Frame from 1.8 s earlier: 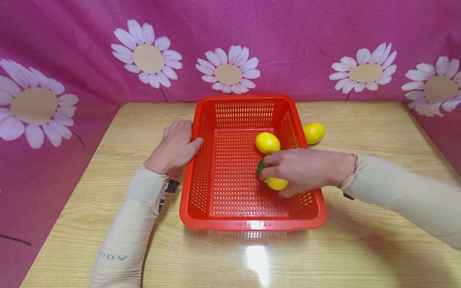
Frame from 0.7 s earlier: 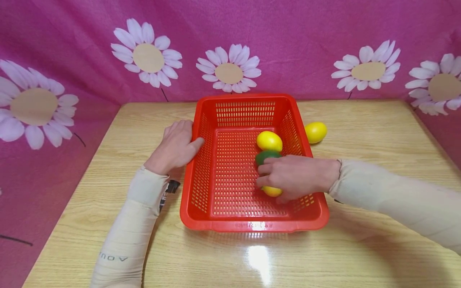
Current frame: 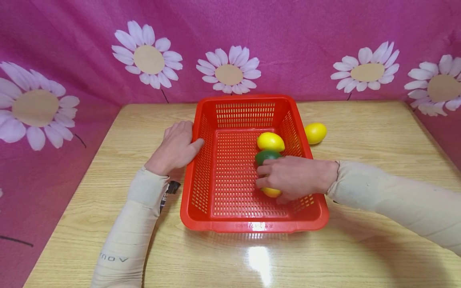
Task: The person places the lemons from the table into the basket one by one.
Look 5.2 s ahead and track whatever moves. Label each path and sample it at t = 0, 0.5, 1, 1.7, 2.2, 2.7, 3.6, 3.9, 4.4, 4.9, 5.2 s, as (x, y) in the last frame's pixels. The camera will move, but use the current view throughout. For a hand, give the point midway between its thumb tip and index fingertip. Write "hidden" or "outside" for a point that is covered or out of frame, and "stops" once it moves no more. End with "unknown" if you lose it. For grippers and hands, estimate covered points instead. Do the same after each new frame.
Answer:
right hand: (268, 196) (267, 194) (273, 189) (284, 169) (299, 148) (307, 140) (310, 139) (311, 139) (308, 138) (305, 137) (304, 137)

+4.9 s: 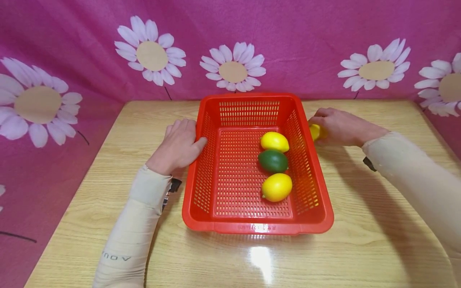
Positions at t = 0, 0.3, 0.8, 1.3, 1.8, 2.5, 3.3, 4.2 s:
yellow lemon: (316, 131) (316, 131) (317, 134) (321, 128) (329, 119) (320, 123) (300, 145) (291, 169)
right hand: (310, 137) (309, 137) (309, 141) (313, 134) (319, 125) (309, 129) (290, 150) (281, 174)

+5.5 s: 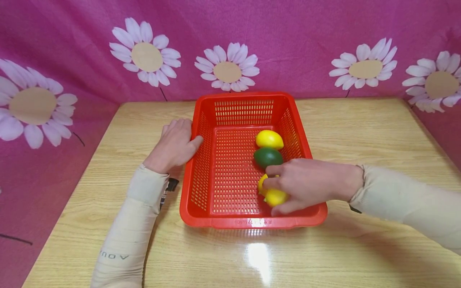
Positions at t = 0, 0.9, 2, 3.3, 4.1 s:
yellow lemon: (270, 185) (264, 177) stops
yellow lemon: (277, 194) (275, 200) (275, 204) stops
right hand: (271, 200) (271, 204) (271, 206) (283, 177) (304, 155)

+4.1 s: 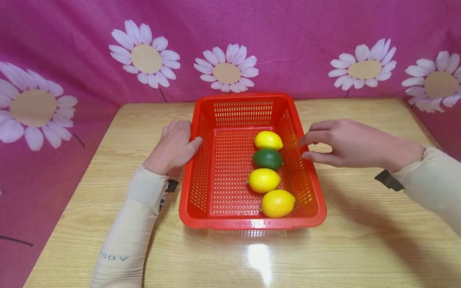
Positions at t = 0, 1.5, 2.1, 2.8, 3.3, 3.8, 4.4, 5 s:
yellow lemon: hidden hidden hidden hidden (309, 150) (315, 145) (321, 130) (313, 117)
right hand: (303, 156) (300, 156) (291, 154) (290, 157) (296, 153) (305, 150) (311, 137) (305, 124)

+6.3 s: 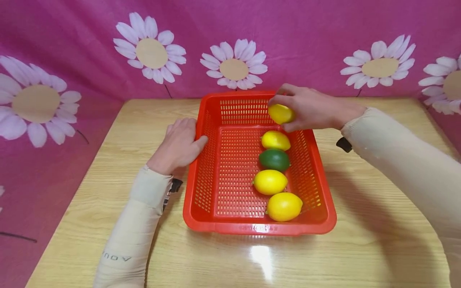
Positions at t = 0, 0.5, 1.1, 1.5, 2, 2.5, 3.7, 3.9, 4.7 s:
yellow lemon: (282, 113) (278, 117) (275, 120) (273, 122) stops
right hand: (276, 119) (275, 124) (272, 126) (270, 128) (271, 131) (271, 128) (288, 118) (292, 116) (310, 110)

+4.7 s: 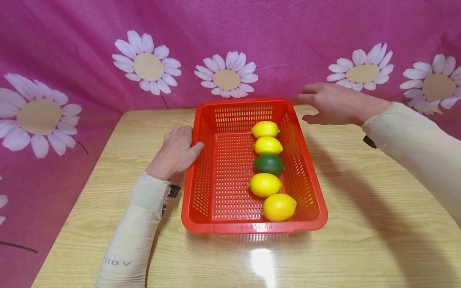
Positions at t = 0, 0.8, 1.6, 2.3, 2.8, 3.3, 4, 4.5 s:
right hand: (298, 114) (299, 125) (294, 133) (290, 130) (286, 129) (285, 131) (291, 129) (296, 126)

